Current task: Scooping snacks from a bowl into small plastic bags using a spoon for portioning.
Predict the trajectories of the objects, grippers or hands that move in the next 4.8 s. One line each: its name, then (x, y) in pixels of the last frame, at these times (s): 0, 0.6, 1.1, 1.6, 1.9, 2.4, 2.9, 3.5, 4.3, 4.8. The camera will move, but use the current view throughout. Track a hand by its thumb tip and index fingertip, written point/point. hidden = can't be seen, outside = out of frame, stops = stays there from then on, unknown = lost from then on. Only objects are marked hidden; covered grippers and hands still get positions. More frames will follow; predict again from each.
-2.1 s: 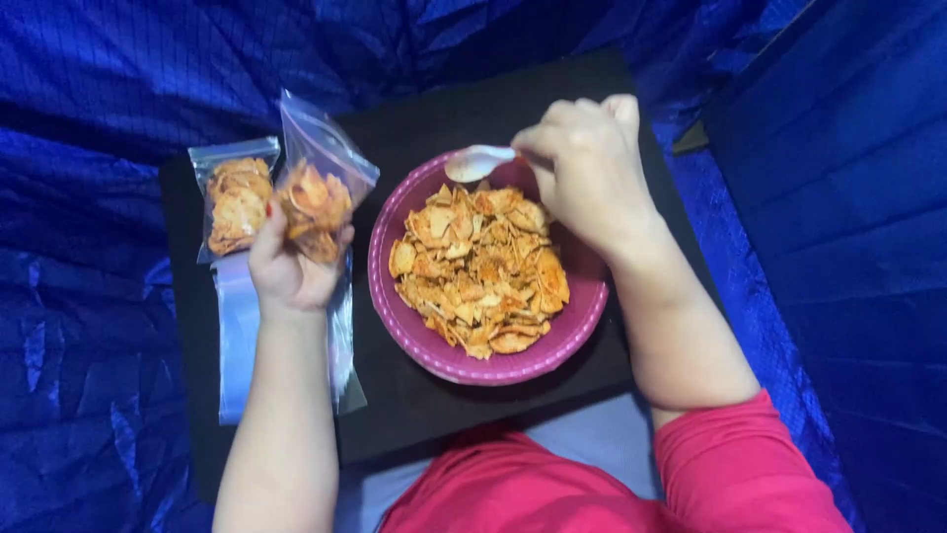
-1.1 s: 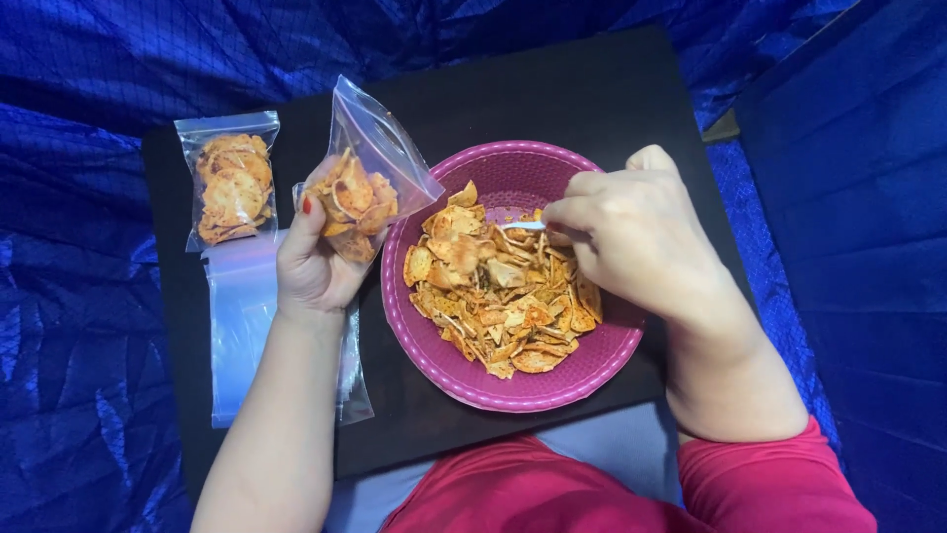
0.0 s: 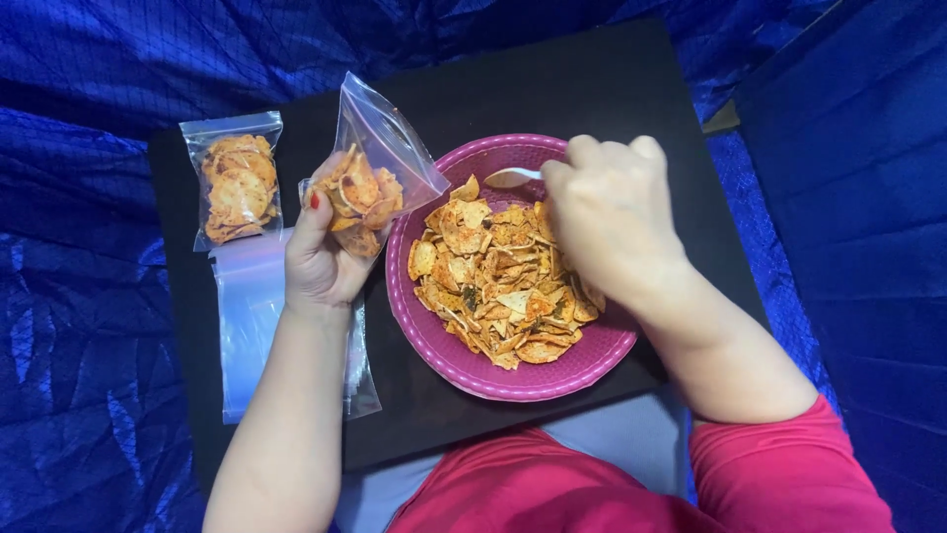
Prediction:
white plastic spoon: (539, 175) (494, 214) (524, 236) (615, 294) (643, 315) (655, 333) (657, 348) (614, 243) (537, 302) (518, 278)
right hand: (560, 188)/(555, 185) (504, 211)/(499, 210) (548, 218)/(524, 222) (638, 285)/(610, 287) (685, 317)/(636, 311) (668, 343)/(664, 334) (645, 345)/(634, 342) (629, 206)/(614, 230) (549, 262)/(528, 279) (532, 247)/(518, 261)

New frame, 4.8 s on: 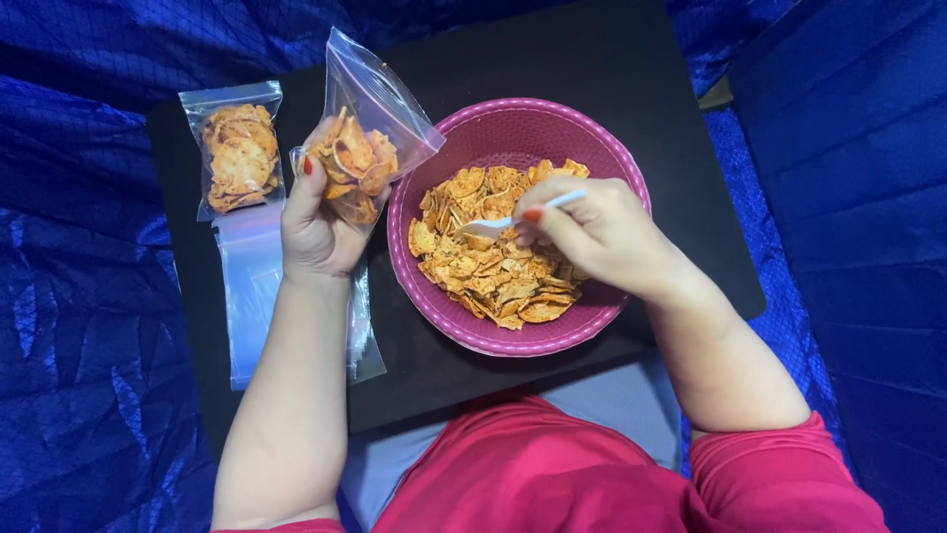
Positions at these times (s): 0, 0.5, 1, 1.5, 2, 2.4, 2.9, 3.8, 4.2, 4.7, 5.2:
white plastic spoon: (518, 218) (556, 187) (575, 52) (519, 46) (557, 70) (576, 268) (570, 261) stops
small clear zip bag of chips: (363, 141) (362, 141) (365, 138) (374, 140) (338, 131) (260, 130) (258, 79) (181, 231) (377, 354) (393, 376) (389, 349)
left hand: (312, 157)/(330, 120) (312, 156)/(330, 119) (317, 165)/(332, 122) (325, 163)/(335, 125) (282, 158)/(320, 117) (210, 164)/(278, 126) (179, 82)/(248, 55) (124, 256)/(168, 227) (322, 332)/(369, 301) (388, 475)/(346, 311) (423, 432)/(349, 274)
right hand: (530, 205)/(516, 220) (585, 149)/(564, 170) (644, 4)/(604, 31) outside/(538, 22) (616, 69)/(586, 59) (598, 311)/(585, 289) (500, 329)/(486, 256) (327, 384)/(321, 312) (375, 445)/(369, 297) (385, 415)/(388, 326) (442, 424)/(417, 346)

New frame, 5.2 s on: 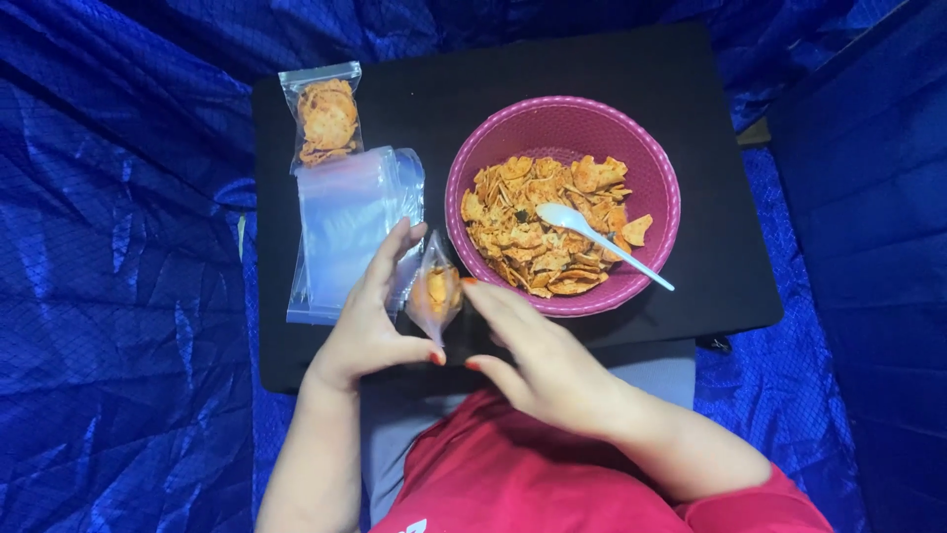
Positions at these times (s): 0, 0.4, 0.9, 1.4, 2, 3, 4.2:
small clear zip bag of chips: (434, 292) (458, 297) (435, 287) (397, 316) (402, 298) (401, 315) (382, 284)
left hand: (453, 368)/(408, 223) (485, 362)/(459, 228) (461, 330)/(437, 251) (406, 390)/(389, 270) (452, 330)/(390, 224) (455, 360)/(436, 253) (432, 300)/(404, 239)
right hand: (473, 358)/(461, 284) (520, 362)/(500, 313) (496, 383)/(482, 320) (443, 330)/(422, 306) (441, 328)/(427, 277) (448, 293)/(435, 280) (449, 342)/(450, 289)

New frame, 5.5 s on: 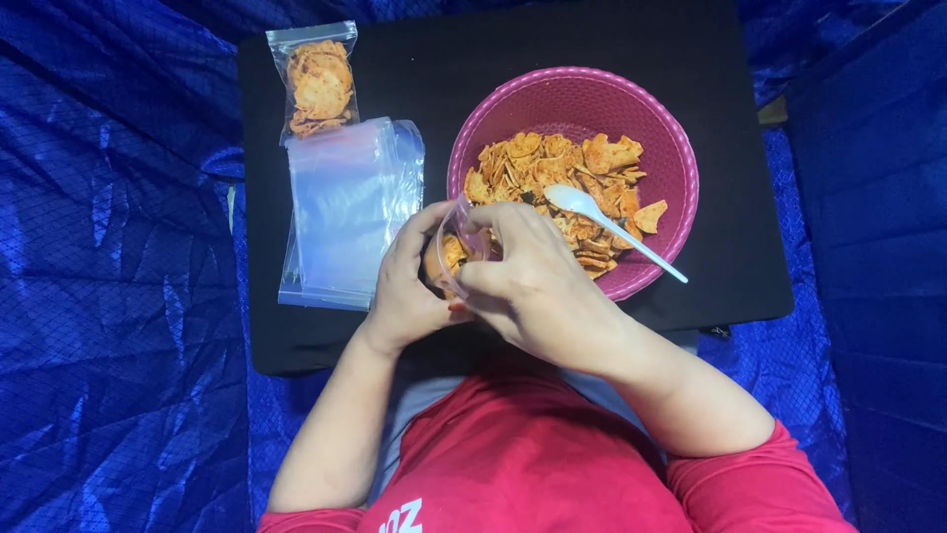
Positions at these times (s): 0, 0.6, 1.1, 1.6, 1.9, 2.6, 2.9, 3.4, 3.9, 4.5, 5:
white plastic spoon: (613, 225) (609, 222) (634, 210) (626, 243) (625, 251) (614, 251) (610, 254) (612, 241) (591, 233) (481, 270) (585, 239)
left hand: (487, 301)/(451, 208) (464, 327)/(452, 197) (461, 346)/(443, 208) (448, 337)/(448, 206) (448, 330)/(447, 205) (450, 330)/(447, 207) (449, 334)/(446, 208) (452, 349)/(449, 207) (471, 330)/(447, 212) (463, 338)/(446, 217) (467, 342)/(420, 206)
right hand: (455, 296)/(476, 292) (614, 247)/(617, 241) (661, 229)/(647, 221) (670, 266)/(638, 240) (671, 264)/(634, 249) (669, 277)/(625, 246) (643, 258)/(605, 248) (644, 232)/(618, 241) (663, 237)/(593, 224) (521, 272)/(525, 288) (668, 242)/(598, 227)

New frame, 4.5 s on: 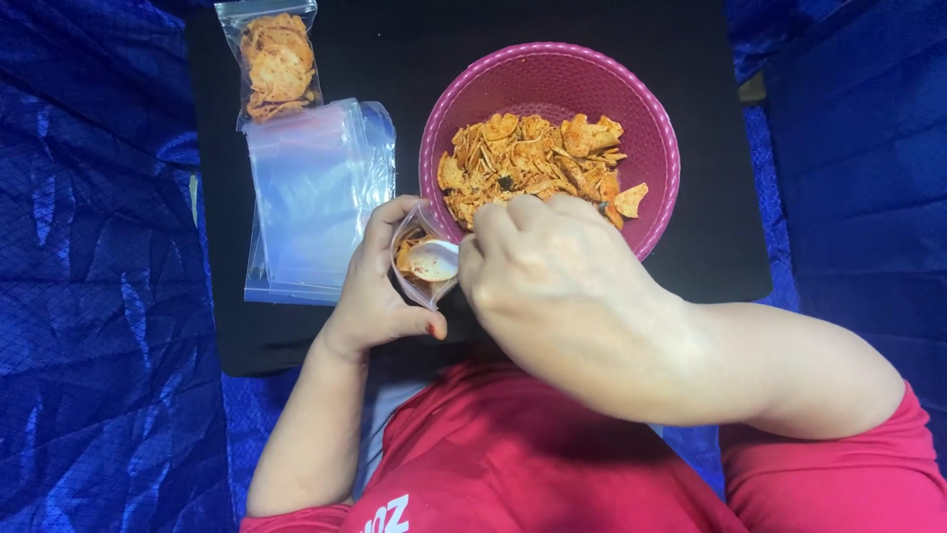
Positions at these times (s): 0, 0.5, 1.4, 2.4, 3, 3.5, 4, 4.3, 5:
white plastic spoon: (456, 262) (564, 227) (648, 240) (609, 221) stops
small clear zip bag of chips: (422, 258) (420, 258) (400, 253) (366, 268) (377, 293) (382, 283) (380, 272) (374, 267) (341, 247)
left hand: (441, 333)/(420, 205) (445, 336)/(391, 194) (422, 267)/(349, 216) (377, 261)/(330, 200) (375, 295)/(354, 229) (426, 338)/(351, 232) (413, 317)/(350, 234) (399, 314)/(343, 229) (392, 284)/(312, 196)
right hand: (498, 263)/(503, 279) (650, 228)/(577, 215) (670, 249)/(654, 234) (648, 254)/(596, 219) (405, 344)/(417, 257) (412, 337)/(417, 293) (419, 316)/(417, 250) (433, 290)/(410, 259) (408, 262)/(392, 240)

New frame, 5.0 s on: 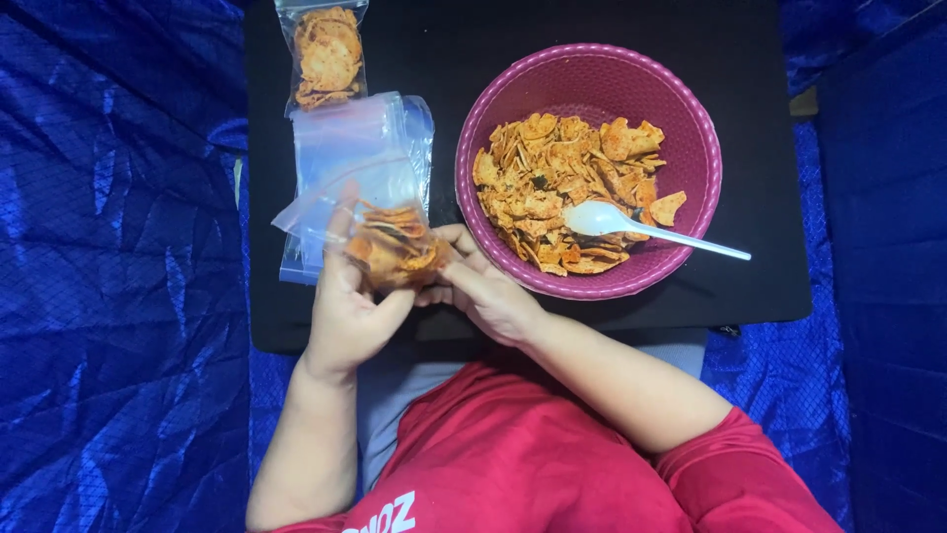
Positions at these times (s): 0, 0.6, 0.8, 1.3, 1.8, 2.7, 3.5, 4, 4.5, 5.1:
small clear zip bag of chips: (377, 241) (390, 256) (389, 256) (388, 261) (387, 254) (408, 252) (397, 252) (393, 253) (365, 255) (364, 258)
left hand: (423, 281)/(354, 191) (387, 258)/(383, 218) (389, 259)/(382, 224) (450, 309)/(400, 224) (431, 290)/(343, 212) (419, 302)/(382, 229) (424, 277)/(395, 258) (439, 279)/(409, 234) (398, 277)/(370, 227) (395, 281)/(355, 227)
right hand: (440, 261)/(426, 238) (441, 274)/(428, 245) (443, 272)/(428, 246) (435, 277)/(423, 250) (433, 273)/(430, 242) (436, 290)/(428, 247) (452, 264)/(431, 246) (446, 284)/(435, 245) (449, 273)/(442, 269) (461, 270)/(448, 271)

